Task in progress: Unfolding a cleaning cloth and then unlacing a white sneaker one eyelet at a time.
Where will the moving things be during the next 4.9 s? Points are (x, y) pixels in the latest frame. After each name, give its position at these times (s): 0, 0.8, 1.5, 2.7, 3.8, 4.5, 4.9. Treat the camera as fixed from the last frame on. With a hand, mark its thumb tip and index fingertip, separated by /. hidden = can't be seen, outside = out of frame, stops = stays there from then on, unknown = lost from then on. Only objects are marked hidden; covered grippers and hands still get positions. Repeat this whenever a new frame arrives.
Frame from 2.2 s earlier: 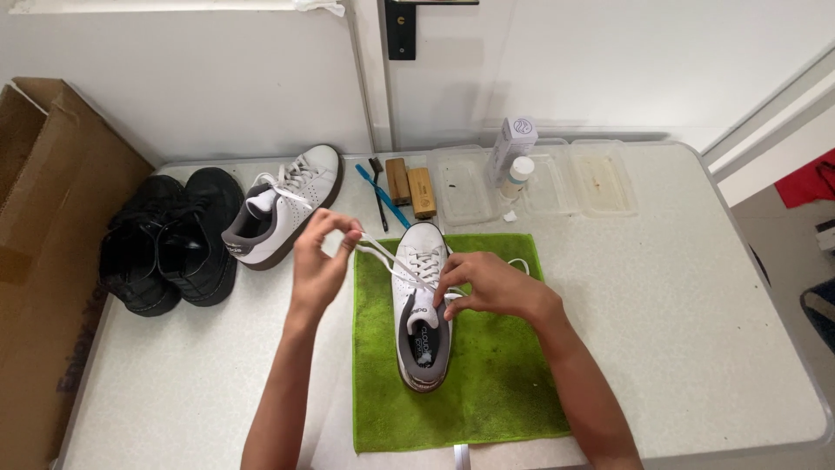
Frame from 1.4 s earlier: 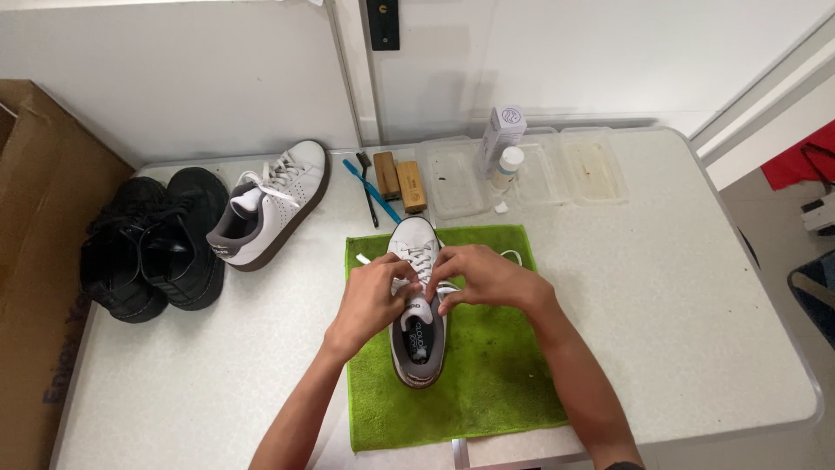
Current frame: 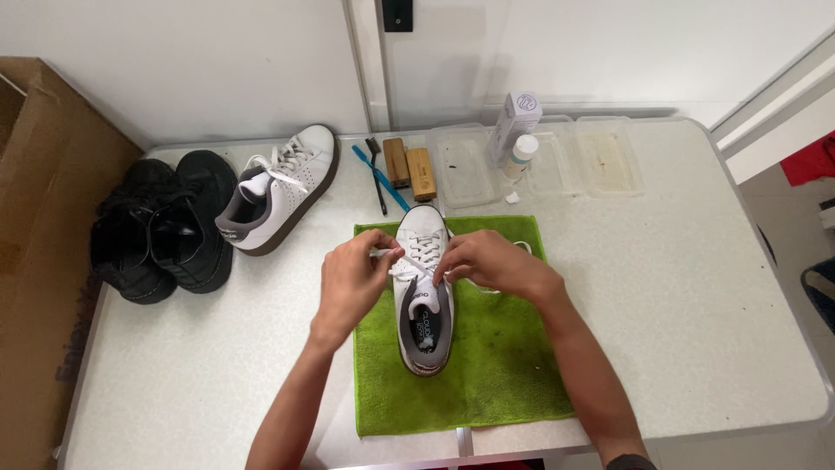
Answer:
white shoelace: (414, 260) (424, 260) (406, 265) (451, 273) (431, 264) (425, 264) (413, 267)
left hand: (399, 253)/(399, 253) (402, 248)/(408, 225) (415, 293)/(390, 247) (407, 275)/(408, 271) (423, 275)/(417, 268) (423, 262)/(414, 269) (354, 243)/(361, 247)
right hand: (441, 282)/(438, 282) (441, 274)/(428, 267) (410, 283)/(406, 260) (487, 284)/(493, 250) (420, 322)/(423, 263) (421, 324)/(433, 252) (422, 319)/(432, 259)

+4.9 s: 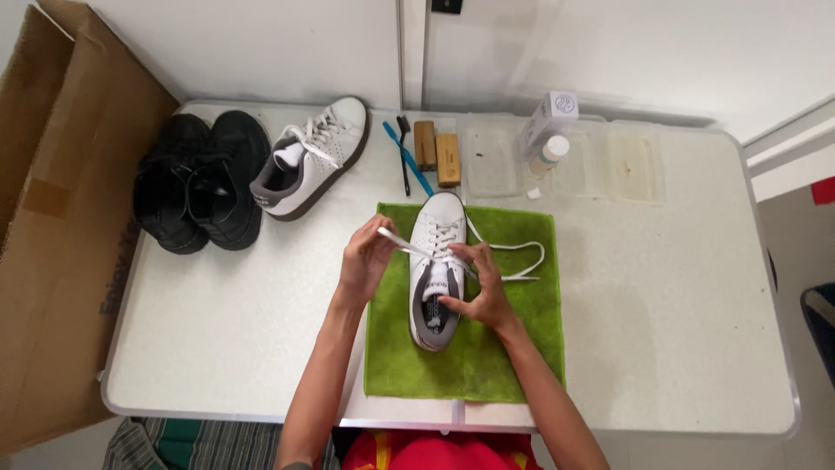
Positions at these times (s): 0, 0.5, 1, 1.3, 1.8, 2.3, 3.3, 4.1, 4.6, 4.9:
left hand: (379, 223)/(385, 228) (400, 235)/(403, 235) (439, 258)/(435, 241) (438, 256)/(437, 234) (419, 239)/(424, 228) (432, 252)/(429, 251) (413, 240)/(414, 245) (440, 267)/(441, 252) (431, 261)/(438, 249) (425, 252)/(426, 237)

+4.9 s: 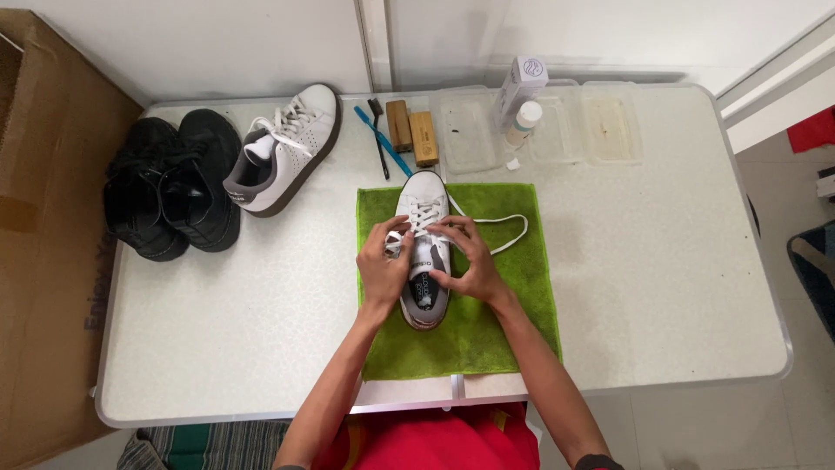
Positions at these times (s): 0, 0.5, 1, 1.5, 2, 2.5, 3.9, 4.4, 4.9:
white shoelace: (421, 227) (426, 228) (423, 220) (430, 225) (420, 224) (441, 220) (427, 222) (430, 223) (457, 222)
left hand: (409, 234)/(408, 218) (415, 234)/(414, 224) (418, 239)/(381, 205) (416, 240)/(406, 226) (412, 238)/(408, 234) stops
right hand: (428, 272)/(429, 227) (439, 267)/(427, 228) (428, 246)/(432, 236) (448, 212)/(447, 214) (417, 233)/(413, 226) (476, 200)/(462, 208) (425, 233)/(430, 231) (434, 221)/(440, 226) (493, 197)/(496, 197)

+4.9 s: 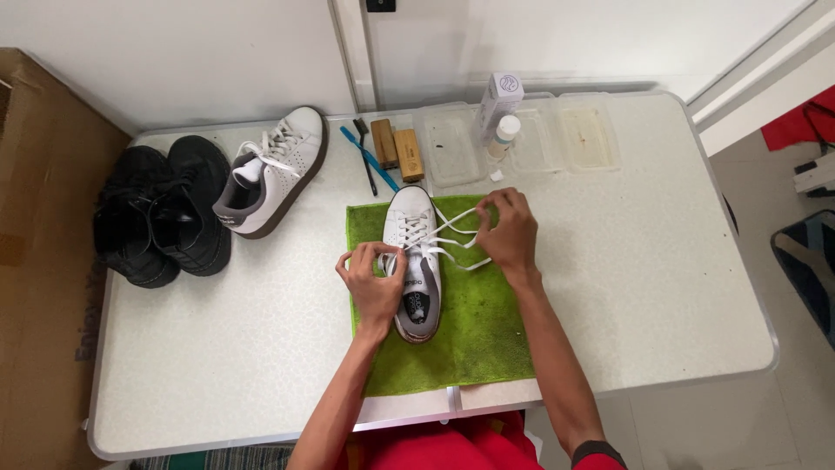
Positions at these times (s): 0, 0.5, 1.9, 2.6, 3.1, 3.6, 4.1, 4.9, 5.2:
white shoelace: (445, 235) (414, 240) (411, 239) (415, 234) (417, 239) (432, 247) (420, 229) stops
left hand: (400, 252)/(397, 255) (401, 252)/(395, 252) (402, 255)/(394, 251) (395, 252)/(395, 255) (395, 252)/(395, 251) (402, 251)/(404, 238) (422, 253)/(417, 256) (434, 239)/(416, 253) (431, 236)/(430, 249)
right hand: (479, 209)/(481, 210) (411, 250)/(414, 247) (411, 250)/(409, 243) (406, 247)/(411, 246) (420, 236)/(423, 244) (443, 256)/(446, 257) (403, 286)/(412, 229) (424, 265)/(422, 235) (421, 268)/(423, 236)

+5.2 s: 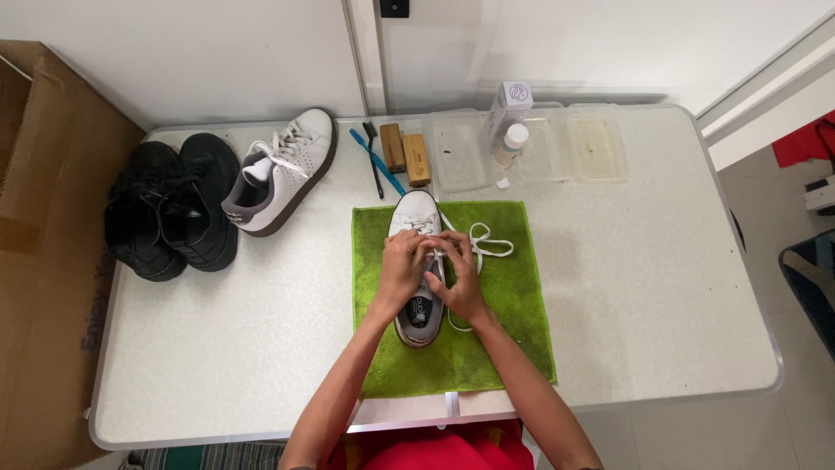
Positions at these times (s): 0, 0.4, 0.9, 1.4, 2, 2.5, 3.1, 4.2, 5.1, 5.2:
white shoelace: (429, 236) (416, 250) (424, 243) (427, 244) (419, 241) (430, 240) stops
left hand: (435, 240)/(434, 253) (346, 222)/(365, 258) (432, 256)/(416, 249) (432, 259)/(428, 262) (390, 212)/(396, 236) (426, 252)/(425, 242) (431, 261)/(427, 260) (431, 262)/(429, 259) (420, 250)/(430, 257) (416, 249)/(427, 256)
right hand: (424, 272)/(428, 240) (426, 271)/(427, 240) (426, 272)/(425, 239) (425, 274)/(430, 238) (425, 272)/(430, 239) (427, 271)/(431, 239) (430, 272)/(429, 239) (432, 268)/(457, 250) (433, 270)/(449, 253) (431, 270)/(448, 253)

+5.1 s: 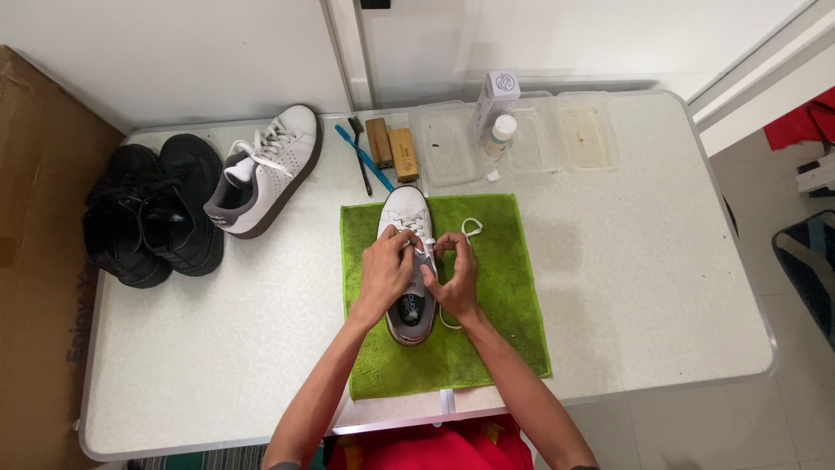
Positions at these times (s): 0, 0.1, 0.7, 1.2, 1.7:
white shoelace: (417, 238) (415, 236) (405, 236) (406, 233) (400, 230)
left hand: (408, 246)/(419, 252) (404, 244)/(416, 251) (383, 236)/(386, 223) (404, 253)/(398, 225) (395, 254)/(396, 224)
right hand: (422, 265)/(438, 247) (420, 265)/(437, 247) (420, 266)/(431, 237) (418, 266)/(409, 241) (400, 250)/(406, 247)

